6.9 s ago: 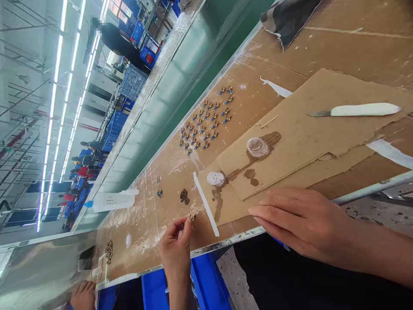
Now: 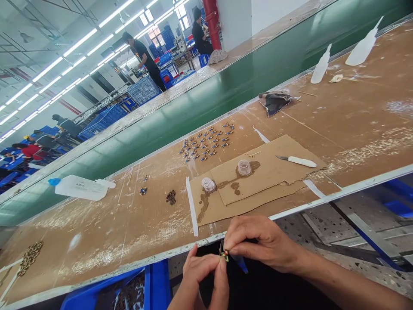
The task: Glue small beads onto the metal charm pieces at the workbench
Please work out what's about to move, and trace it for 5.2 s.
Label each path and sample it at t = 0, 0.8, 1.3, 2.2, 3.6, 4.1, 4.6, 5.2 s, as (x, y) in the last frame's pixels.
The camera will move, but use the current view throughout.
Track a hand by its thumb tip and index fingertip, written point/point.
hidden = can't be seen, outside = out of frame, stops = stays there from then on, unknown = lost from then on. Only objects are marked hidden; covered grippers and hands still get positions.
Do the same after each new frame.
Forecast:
small gold and blue metal charm: (224, 254) (226, 252) (216, 244) (216, 261) (200, 268) (210, 249) (215, 253) (211, 248)
left hand: (223, 268)/(223, 264) (218, 260)/(225, 265) unknown
right hand: (232, 254)/(226, 255) (233, 251)/(226, 249) (226, 239)/(220, 240) (231, 260)/(220, 257) (208, 270)/(198, 268) (221, 247)/(214, 247) (227, 251)/(221, 250) (229, 246)/(222, 242)

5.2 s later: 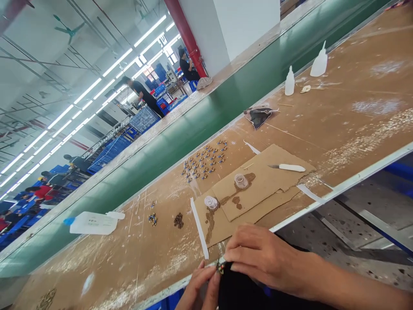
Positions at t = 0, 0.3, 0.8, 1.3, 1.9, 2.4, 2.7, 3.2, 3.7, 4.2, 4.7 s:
small gold and blue metal charm: (220, 268) (191, 190) (214, 166) (224, 167) stops
right hand: (235, 262)/(229, 260) (250, 213)/(240, 213) (249, 210)/(241, 211) (254, 209)/(244, 207) (249, 218)/(241, 212) (248, 218)/(241, 213) (249, 215)/(242, 213) (246, 218)/(240, 215) stops

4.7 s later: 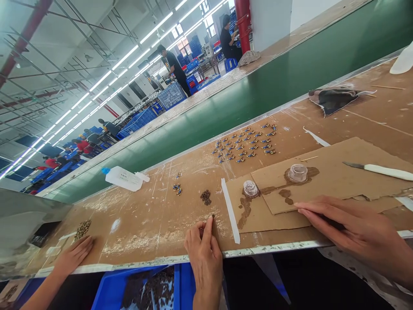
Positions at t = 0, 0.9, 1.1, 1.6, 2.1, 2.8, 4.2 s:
small gold and blue metal charm: hidden (176, 190) (177, 187) (176, 188) (175, 188) (183, 218) (230, 217)
left hand: (208, 237)/(213, 218) (176, 195)/(179, 191) (179, 192)/(182, 191) (178, 193)/(181, 193) (176, 192)/(178, 193) (184, 222)/(182, 215) (231, 216)/(222, 214)
right hand: (313, 213)/(297, 209) (320, 214)/(302, 208) (319, 212)/(302, 206) (319, 211)/(302, 207) (319, 211)/(302, 207) (318, 212)/(304, 207) (320, 207)/(309, 202)

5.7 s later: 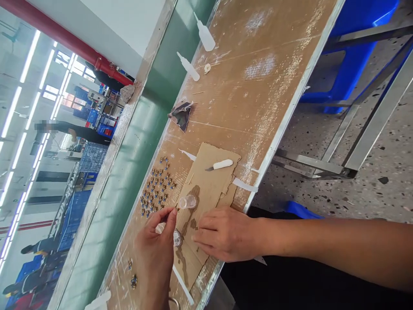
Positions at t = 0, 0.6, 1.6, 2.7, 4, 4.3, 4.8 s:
small gold and blue metal charm: (177, 208) (181, 202) (176, 210) (165, 302) (168, 297) (169, 295) (170, 292)
left hand: (175, 210)/(175, 211) (180, 205)/(179, 207) (176, 214)/(173, 216) outside (168, 301)/(166, 303) (166, 300)/(168, 300) (167, 297)/(171, 297)
right hand: (199, 243)/(205, 241) (201, 240)/(210, 240) (200, 242)/(205, 241) (201, 249)/(195, 251) (201, 248)/(197, 250) (202, 246)/(200, 249) (201, 249)/(201, 250)

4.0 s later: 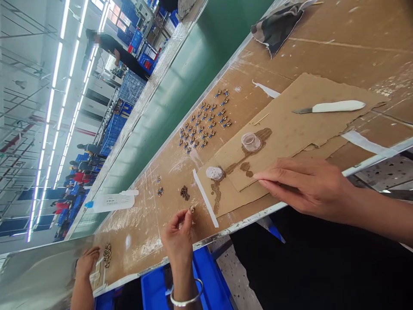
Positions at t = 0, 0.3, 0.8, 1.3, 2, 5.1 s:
small gold and blue metal charm: (192, 209) (192, 209) (194, 207) (194, 208) (223, 236) (220, 283)
left hand: (193, 212)/(189, 213) (192, 210)/(190, 212) (192, 209)/(193, 211) (192, 209)/(194, 211) (221, 244)/(212, 239) unknown
right hand: (265, 181)/(260, 180) (266, 180)/(263, 181) (267, 181)/(264, 183) (267, 180)/(262, 180) (241, 237)/(233, 235) (232, 284)/(222, 274)

